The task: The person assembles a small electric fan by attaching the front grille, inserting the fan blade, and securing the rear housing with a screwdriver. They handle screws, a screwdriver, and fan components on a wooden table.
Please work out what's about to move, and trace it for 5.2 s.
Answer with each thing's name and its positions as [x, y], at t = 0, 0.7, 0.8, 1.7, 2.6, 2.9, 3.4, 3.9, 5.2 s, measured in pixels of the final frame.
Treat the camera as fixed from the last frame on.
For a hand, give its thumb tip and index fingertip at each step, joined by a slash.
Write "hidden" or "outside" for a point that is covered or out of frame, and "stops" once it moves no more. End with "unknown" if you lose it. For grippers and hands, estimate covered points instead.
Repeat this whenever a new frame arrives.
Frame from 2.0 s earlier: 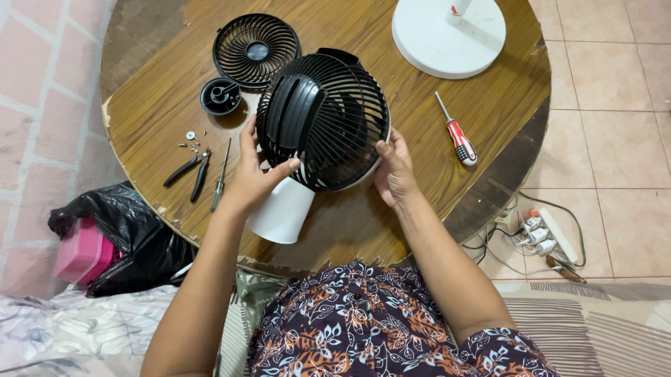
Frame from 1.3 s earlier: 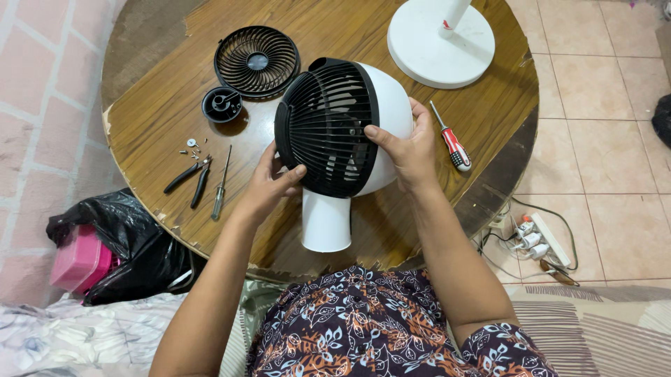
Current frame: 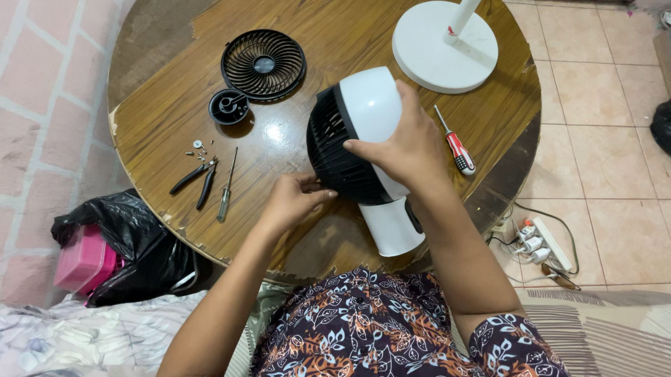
black fan cage with motor and white neck: [346, 162] [358, 156] [357, 156] [355, 163] [363, 147] stops
white fan housing ring: [373, 120] [351, 139] [350, 139] [350, 148] [376, 125] [378, 121] [318, 113] [185, 102] [267, 47]
black fan blade: hidden [365, 127] [364, 127] [353, 145] [364, 135] stops
left hand: [332, 194]/[329, 177] [281, 150]/[292, 150] [285, 151]/[285, 146] [298, 155]/[283, 137] [327, 143]/[303, 121] [327, 140]/[304, 112] [245, 140]/[244, 110] [123, 126]/[134, 115] [234, 57]/[224, 53]
right hand: [350, 148]/[399, 82] [309, 196]/[323, 120] [309, 198]/[320, 125] [391, 127]/[417, 101] [438, 122]/[420, 112] [443, 123]/[426, 109] [396, 113]/[399, 85] [246, 104]/[264, 61] [302, 91]/[327, 43]

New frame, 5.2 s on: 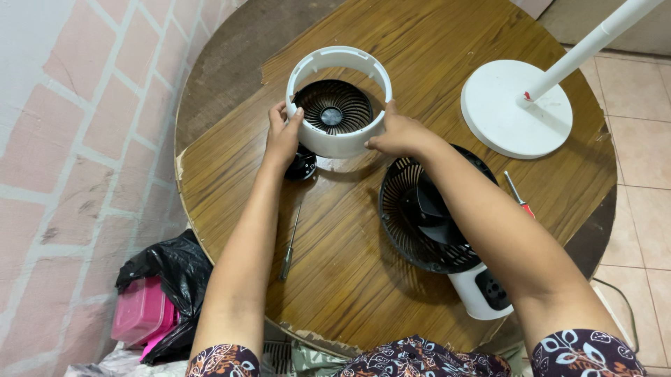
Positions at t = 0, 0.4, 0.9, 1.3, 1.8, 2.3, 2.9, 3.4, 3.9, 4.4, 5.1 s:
black fan cage with motor and white neck: [440, 220] [440, 220] [440, 220] [440, 220] [440, 220] [440, 220] [440, 220] [439, 207] [436, 233] [432, 232] [434, 245]
white fan housing ring: [339, 102] [331, 104] [332, 106] [332, 115] stops
black fan blade: [435, 204] [435, 204] [435, 204] [435, 204] [435, 204] [435, 204] [443, 194] [454, 177] [452, 216] [454, 225] [442, 232]
left hand: [300, 107]/[287, 99] [292, 109]/[277, 102] [293, 115]/[280, 105] [292, 118]/[280, 110] [291, 120]/[281, 112] [304, 121]/[286, 108] [378, 172]/[368, 150] [383, 204]/[376, 157] [380, 249]/[356, 187] [379, 252]/[360, 190] [391, 275]/[365, 217]
right hand: [368, 146]/[396, 97] [365, 151]/[387, 101] [363, 157]/[387, 105] [364, 166]/[384, 111] [364, 169]/[382, 115] [368, 171]/[384, 157] [406, 157]/[413, 133] [465, 183]/[480, 149] [474, 200]/[479, 171] [499, 214]/[504, 226] [495, 204]/[480, 194]

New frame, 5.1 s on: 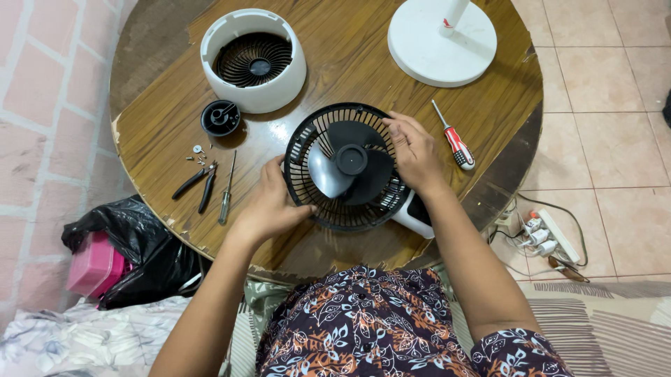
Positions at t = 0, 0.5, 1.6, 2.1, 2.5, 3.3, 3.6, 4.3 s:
black fan cage with motor and white neck: [351, 176] [352, 173] [353, 177] [353, 181] stops
black fan blade: [351, 159] [357, 151] [360, 153] [363, 157] [363, 160] stops
left hand: [311, 207]/[281, 155] [305, 146]/[293, 131] [325, 178]/[312, 133] [358, 188]/[321, 127] [353, 186]/[338, 140] [344, 188]/[346, 160] stops
right hand: [394, 125]/[387, 120] [368, 149]/[377, 120] [350, 167]/[360, 135] [357, 182]/[366, 141] [365, 177]/[365, 143] [373, 179]/[371, 147] [371, 183]/[374, 147] [368, 180]/[368, 146]

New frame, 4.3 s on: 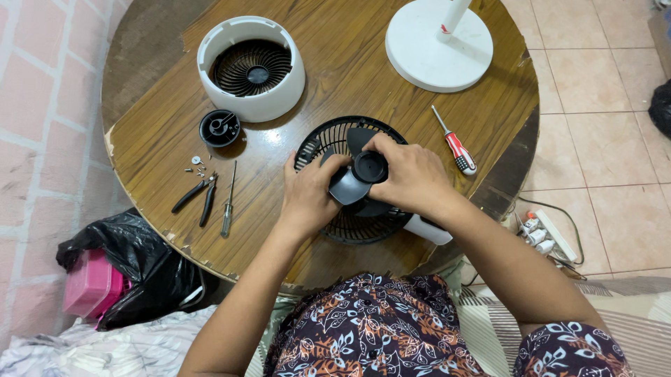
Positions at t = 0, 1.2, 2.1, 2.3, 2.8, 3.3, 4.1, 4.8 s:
black fan cage with motor and white neck: [356, 190] [349, 185] [349, 185] [349, 185] [349, 185] [349, 185] [339, 171] [337, 175]
black fan blade: [369, 168] [273, 144] [224, 58] [239, 43] [238, 65] stops
left hand: [346, 188]/[347, 162] [240, 165]/[242, 169] [197, 106]/[158, 65] [215, 106]/[194, 69] [231, 121]/[219, 94] [233, 124]/[221, 97] [328, 171]/[319, 141] [337, 179]/[328, 151]
right hand: [371, 185]/[370, 152] [322, 137]/[310, 128] [265, 66]/[261, 55] [268, 51]/[269, 45] [262, 74]/[262, 67] [268, 62]/[266, 56] [356, 134]/[350, 127] [342, 163]/[343, 155]

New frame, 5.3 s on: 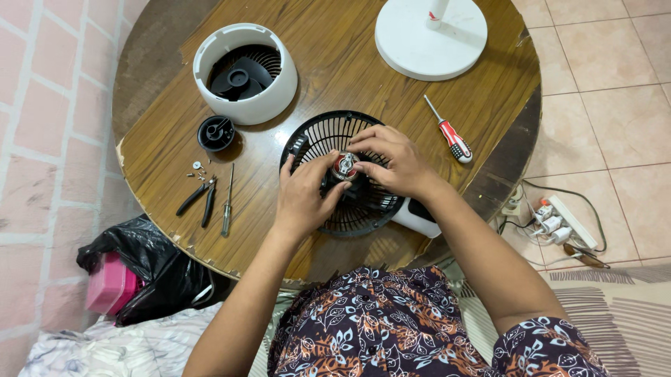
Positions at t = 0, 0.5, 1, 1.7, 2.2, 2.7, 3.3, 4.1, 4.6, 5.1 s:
black fan cage with motor and white neck: [348, 180] [350, 180] [352, 181] [352, 175] [335, 156] [331, 133] [335, 115] [331, 103] [337, 88] [338, 83]
flag-patterned screwdriver: [451, 134] [451, 134] [451, 134] [451, 134] [451, 134] [451, 134] [445, 131] [447, 130] [412, 172] [384, 170]
left hand: [346, 186]/[334, 156] [344, 187]/[339, 154] [346, 188]/[341, 154] [338, 179]/[342, 147] [318, 153]/[311, 118] [325, 192]/[293, 165] [349, 189]/[322, 171] [346, 151]/[346, 158] [352, 119]/[371, 128] [344, 99]/[370, 114]
right hand: [357, 168]/[351, 149] [344, 181]/[356, 154] [344, 176]/[360, 165] [389, 168]/[391, 143] [369, 190]/[378, 149] [366, 166]/[379, 144] [428, 138]/[441, 119] [444, 139]/[444, 138] [417, 187]/[407, 177] [389, 188]/[381, 180]

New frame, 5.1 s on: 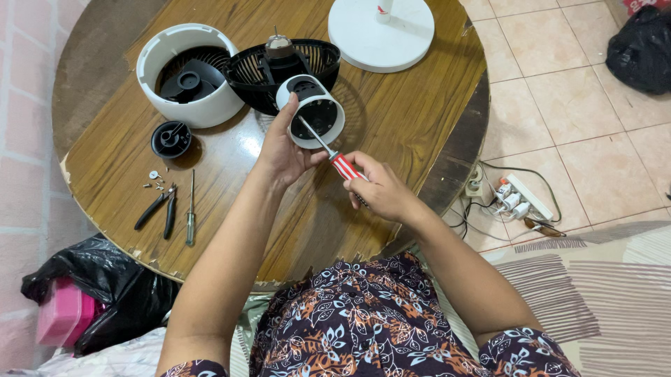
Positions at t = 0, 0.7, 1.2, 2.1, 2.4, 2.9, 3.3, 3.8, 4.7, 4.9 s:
black fan cage with motor and white neck: [287, 82] [285, 87] [285, 85] [301, 80] [310, 79] [312, 75] [306, 71] stops
flag-patterned screwdriver: [342, 164] [338, 165] [339, 164] [372, 181] [374, 176] [377, 181] [373, 173] [368, 178] [361, 180] [360, 180]
left hand: [292, 97]/[322, 110] [292, 101]/[323, 112] [293, 101]/[324, 116] [341, 125]/[346, 126] [349, 132]/[352, 130] [344, 138]/[350, 138] [339, 137]/[346, 135] [328, 140]/[350, 145] stops
right hand: [347, 181]/[339, 174] [345, 182]/[335, 172] [345, 180]/[336, 173] [371, 175]/[351, 182] [367, 184]/[369, 172] [385, 178]/[363, 179] [365, 181]/[372, 154] [380, 174]/[359, 165] [368, 175]/[346, 181] [358, 173]/[345, 177]

